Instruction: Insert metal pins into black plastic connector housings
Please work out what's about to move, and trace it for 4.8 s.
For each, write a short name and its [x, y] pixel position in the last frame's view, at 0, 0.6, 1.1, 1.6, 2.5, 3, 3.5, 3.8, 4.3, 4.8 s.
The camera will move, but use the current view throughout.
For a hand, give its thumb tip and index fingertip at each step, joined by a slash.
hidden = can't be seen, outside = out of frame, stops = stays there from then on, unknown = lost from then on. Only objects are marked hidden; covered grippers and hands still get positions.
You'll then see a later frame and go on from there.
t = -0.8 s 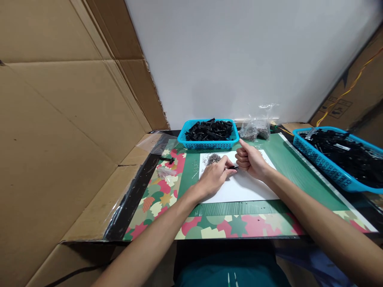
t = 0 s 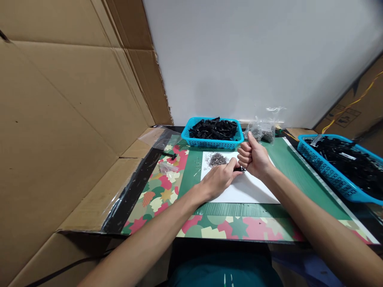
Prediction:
black plastic connector housing: [238, 169] [236, 168] [235, 167] [238, 160] [221, 144] [225, 152] [231, 161] [229, 158] [234, 161] [236, 166]
small metal pin: hidden hidden hidden hidden hidden [242, 164] [237, 162] [236, 158] [246, 160] [243, 163]
left hand: [240, 173]/[237, 170] [238, 171]/[236, 172] [239, 169]/[235, 171] [237, 165]/[236, 163] [222, 149]/[223, 141] unknown
right hand: [249, 127]/[253, 152] [249, 128]/[251, 153] [251, 129]/[251, 154] [262, 128]/[262, 146] [256, 166]/[257, 165] [244, 164]/[245, 167] [237, 162]/[239, 164] [236, 159]/[237, 163] [244, 162]/[250, 162] [247, 166]/[247, 167]

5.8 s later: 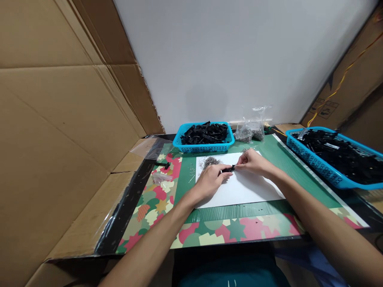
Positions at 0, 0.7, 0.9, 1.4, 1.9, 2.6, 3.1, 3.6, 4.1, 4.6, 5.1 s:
black plastic connector housing: [228, 169] [229, 170] [230, 171] [232, 171] [232, 172] [204, 148] [214, 158] [216, 156] [230, 165] stops
small metal pin: hidden hidden hidden hidden hidden hidden [223, 165] [223, 161] [239, 151] [232, 162] [232, 162]
left hand: [231, 173]/[234, 167] [232, 174]/[235, 168] [233, 175]/[236, 169] [234, 176]/[237, 170] [235, 176]/[237, 170] [209, 152]/[214, 149] [219, 164]/[222, 165] [222, 160]/[224, 164] [228, 164]/[231, 157] [229, 165]/[230, 178] [228, 166]/[227, 180]
right hand: [235, 167]/[238, 171] [243, 139]/[246, 152] [250, 131]/[247, 150] [249, 132]/[248, 152] [246, 133]/[248, 152] [220, 173]/[221, 174] [220, 166]/[225, 169] [223, 159]/[225, 163] [237, 149]/[240, 153] [234, 163]/[235, 166] [233, 162]/[232, 165]

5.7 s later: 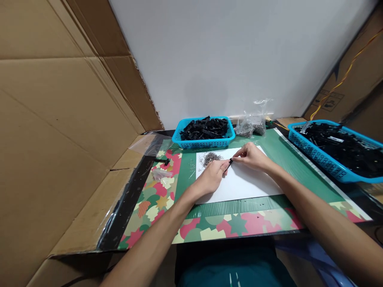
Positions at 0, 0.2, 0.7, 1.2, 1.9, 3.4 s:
black plastic connector housing: [229, 163] [229, 162] [236, 165] [237, 166] [233, 167] hidden
left hand: [229, 161]/[226, 175] [230, 161]/[226, 175] [236, 167]/[239, 169] [237, 168]/[240, 169] [233, 164]/[234, 176] [218, 164]/[226, 168]
right hand: [233, 158]/[232, 161] [234, 157]/[234, 160] [248, 129]/[247, 140] [245, 129]/[244, 145] [238, 133]/[241, 152] unknown

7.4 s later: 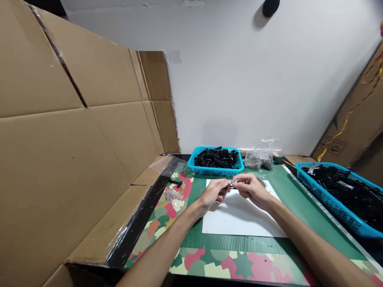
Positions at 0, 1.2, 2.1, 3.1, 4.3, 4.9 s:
black plastic connector housing: [228, 187] [224, 181] [222, 181] [233, 175] [234, 178] [233, 184]
left hand: [231, 178]/[227, 191] [229, 177]/[225, 183] [226, 173]/[229, 181] [234, 180]/[238, 178] [232, 178]/[235, 175] [236, 188]/[234, 182]

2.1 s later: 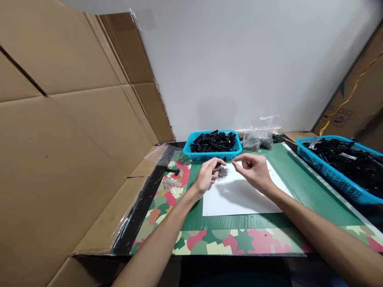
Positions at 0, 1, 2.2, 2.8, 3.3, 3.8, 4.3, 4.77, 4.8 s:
black plastic connector housing: [218, 166] [228, 159] [230, 161] [230, 168] [241, 179] stops
left hand: [221, 158]/[225, 166] [230, 164]/[234, 161] [228, 162]/[231, 159] [233, 171]/[231, 166] [237, 178]/[240, 176] [237, 180]/[241, 181] stops
right hand: [233, 163]/[233, 166] [235, 169]/[232, 174] [233, 168]/[229, 167] [236, 169]/[235, 171] [249, 137]/[249, 157] [240, 141]/[244, 159] [237, 144]/[243, 160] stops

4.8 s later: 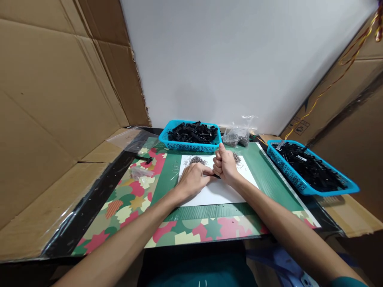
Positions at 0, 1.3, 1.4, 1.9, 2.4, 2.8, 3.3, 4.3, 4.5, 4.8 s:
black plastic connector housing: [214, 175] [193, 151] [194, 151] [197, 154] [198, 156] [202, 157] stops
left hand: [214, 177]/[217, 178] [199, 151]/[198, 151] [200, 152]/[199, 152] [202, 154]/[202, 154] [204, 157]/[204, 156] [206, 158]/[206, 158] [206, 157]/[206, 157] [207, 161]/[208, 158] stops
right hand: [219, 139]/[222, 157] [232, 163]/[230, 166] [232, 163]/[231, 166] [233, 166]/[231, 167] [232, 165]/[229, 167] [237, 167]/[232, 168] [241, 167]/[237, 168] [239, 164]/[238, 165] [237, 159]/[237, 163] [238, 153]/[238, 156]

